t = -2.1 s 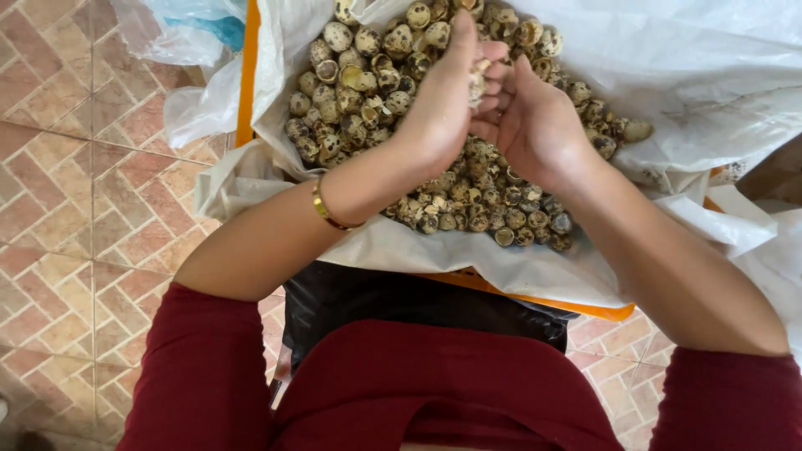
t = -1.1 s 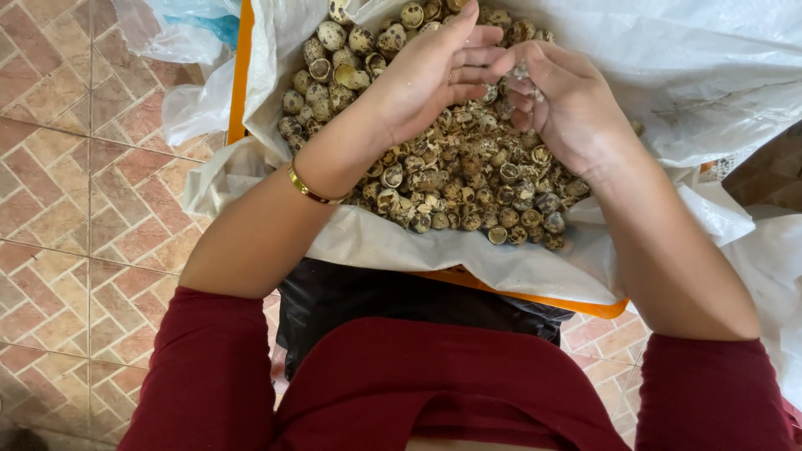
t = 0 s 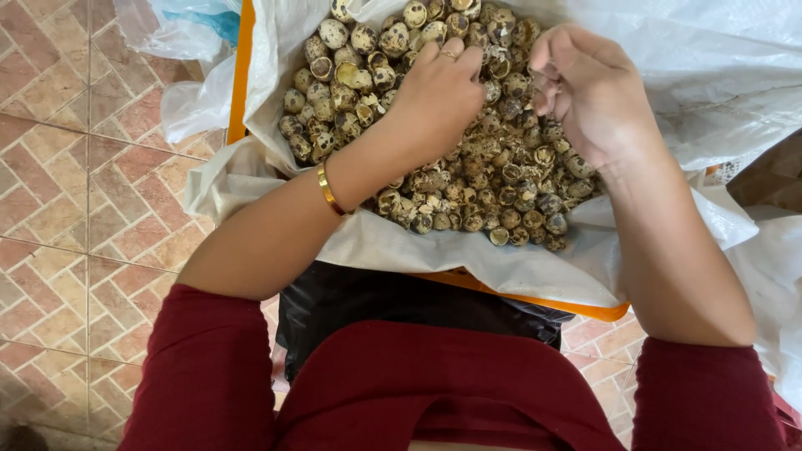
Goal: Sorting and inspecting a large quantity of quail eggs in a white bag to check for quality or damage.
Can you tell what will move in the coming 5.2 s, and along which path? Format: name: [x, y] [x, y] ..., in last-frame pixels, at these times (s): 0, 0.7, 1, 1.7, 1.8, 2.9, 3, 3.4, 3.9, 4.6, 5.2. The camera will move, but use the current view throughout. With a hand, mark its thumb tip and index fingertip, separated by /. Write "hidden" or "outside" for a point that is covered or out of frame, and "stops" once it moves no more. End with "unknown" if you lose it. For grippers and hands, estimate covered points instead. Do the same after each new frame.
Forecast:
clump of broken quail eggshells: hidden hidden hidden hidden hidden [473, 123] [473, 122] [474, 120] [482, 113] [492, 105] [500, 81]
left hand: [448, 114]/[459, 116] [509, 50]/[488, 80] [516, 50]/[498, 80] [488, 27]/[518, 72] [486, 33]/[531, 91] [479, 41]/[531, 111] [478, 41]/[533, 108] [481, 44]/[523, 101] [464, 21]/[446, 78] [506, 84]/[526, 99] [509, 58]/[508, 86]
right hand: [556, 38]/[536, 65] [506, 69]/[481, 62] [489, 67]/[472, 66] [549, 43]/[520, 37] [547, 38]/[519, 46] [482, 98]/[499, 115] [491, 98]/[473, 93] [480, 121]/[494, 124] [522, 105]/[557, 123] [533, 55]/[558, 93] outside/[610, 33]

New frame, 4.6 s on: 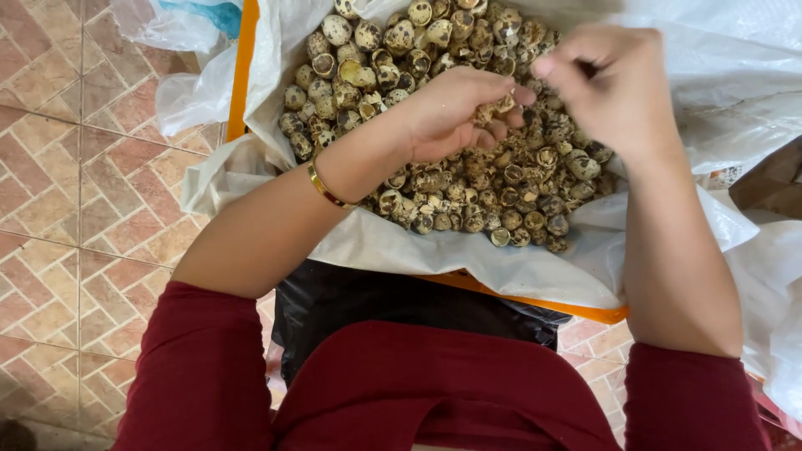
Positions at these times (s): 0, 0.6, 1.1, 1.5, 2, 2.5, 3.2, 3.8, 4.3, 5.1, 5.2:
clump of broken quail eggshells: [496, 106] [505, 83] [500, 81] [495, 79] [490, 77] [483, 84] [487, 101] [491, 118] [485, 104] [480, 70] [477, 84]
left hand: [511, 86]/[530, 102] [515, 60]/[512, 88] [514, 74]/[519, 86] [519, 58]/[474, 113] [503, 90]/[525, 62] [491, 65]/[514, 66] [483, 11]/[471, 66] [518, 64]/[534, 112] [510, 81]/[514, 84] [489, 37]/[500, 70] [506, 51]/[506, 63]
right hand: [540, 58]/[563, 96] outside/[616, 37] outside/[608, 35] outside/[608, 37] outside/[606, 38] outside/[597, 39] [560, 144]/[583, 148] [514, 136]/[512, 130] [548, 23]/[584, 63] outside/[595, 4] outside/[596, 8]

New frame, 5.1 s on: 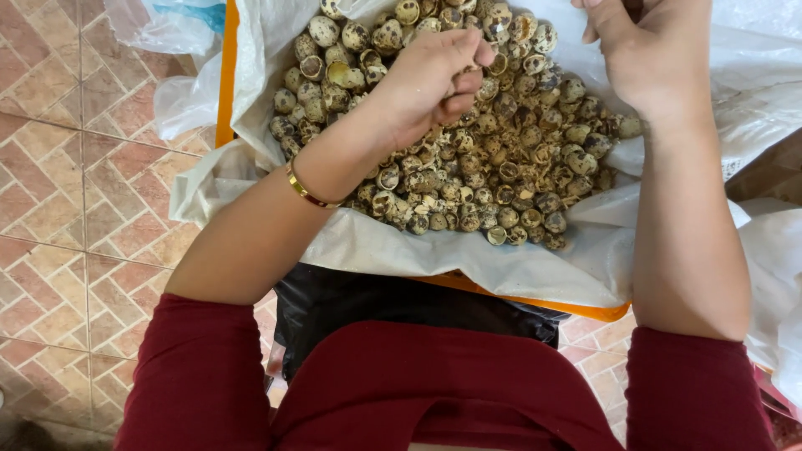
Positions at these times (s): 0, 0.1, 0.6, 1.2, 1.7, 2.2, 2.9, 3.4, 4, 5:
clump of broken quail eggshells: [469, 68] [466, 83] [482, 66] [470, 41] [484, 50] [488, 62] [494, 79] [483, 91] [486, 86] [491, 65]
left hand: [477, 34]/[489, 67] [494, 48]/[495, 61] [497, 48]/[501, 81] [493, 51]/[485, 63] [490, 51]/[489, 88] [481, 63]/[484, 86] [509, 55]/[493, 102] [501, 65]/[501, 104] [503, 62]/[504, 102] [500, 42]/[471, 80]
right hand: outside outside outside/[599, 25] outside/[598, 32] outside/[595, 20] outside/[593, 22] outside/[598, 28] outside/[595, 29] outside/[583, 1] outside/[581, 1]

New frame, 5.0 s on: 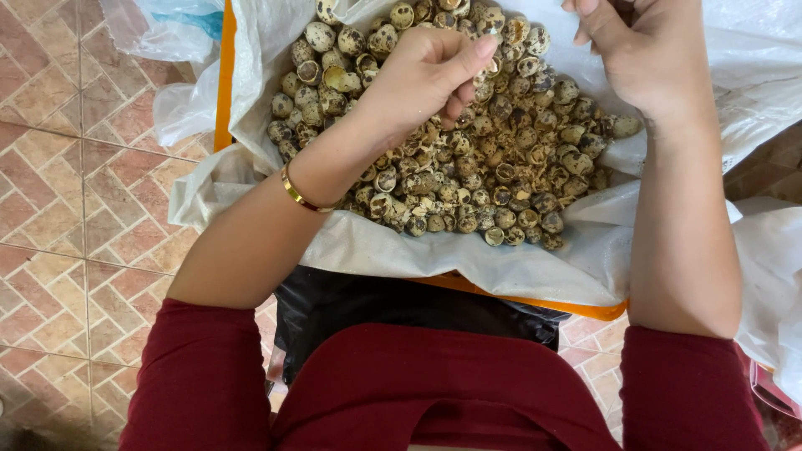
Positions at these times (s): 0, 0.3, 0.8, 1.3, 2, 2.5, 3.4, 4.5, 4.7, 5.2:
clump of broken quail eggshells: [486, 68] [480, 86] [482, 87] [487, 115] [479, 96] [471, 91] [459, 98] [480, 85] [492, 77] [481, 87]
left hand: [495, 45]/[467, 83] [496, 55]/[466, 89] [501, 102]/[475, 98] [495, 100]/[502, 104] [499, 82]/[473, 98] [472, 90]/[503, 75] [475, 80]/[486, 98] [483, 93]/[508, 84] [493, 77]/[507, 108] [486, 67]/[457, 112]
right hand: outside/[574, 5] outside/[576, 5] outside/[575, 12] outside/[577, 16] outside/[579, 19] outside/[575, 12] outside/[588, 35] outside/[583, 29] [589, 9]/[591, 46] [589, 11]/[591, 41]

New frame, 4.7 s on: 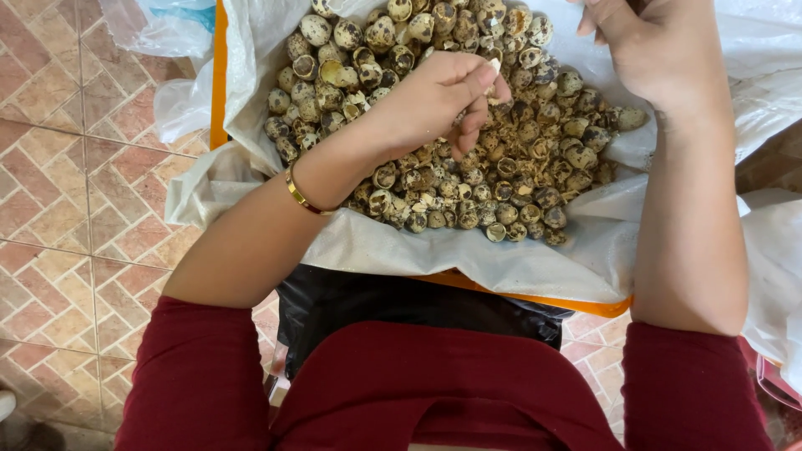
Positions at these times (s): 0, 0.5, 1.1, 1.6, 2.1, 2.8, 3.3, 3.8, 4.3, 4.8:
clump of broken quail eggshells: [491, 70] [480, 81] [481, 81] [482, 81] [480, 82] [483, 83] [485, 84] [484, 63] [496, 63] [501, 114]
left hand: [492, 70]/[507, 102] [486, 60]/[455, 107] [496, 57]/[443, 104] [472, 74]/[502, 51] [504, 93]/[466, 105] [490, 81]/[505, 81] [495, 91]/[481, 90] [502, 69]/[475, 83] [501, 59]/[487, 75] [511, 117]/[474, 129]
right hand: outside/[595, 36] outside/[595, 31] outside/[592, 30] outside/[592, 31] outside/[594, 34] [591, 3]/[593, 35] [589, 1]/[591, 33] [503, 67]/[511, 40] [485, 64]/[497, 65] [504, 129]/[508, 129]

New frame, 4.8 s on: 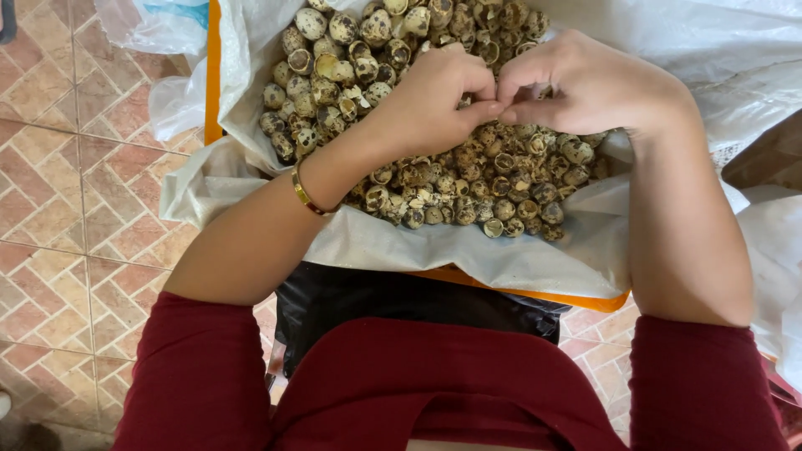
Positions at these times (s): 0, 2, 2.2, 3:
left hand: [508, 109]/[471, 122] [497, 158]/[507, 153] [584, 171]/[600, 145] [410, 152]/[436, 119]

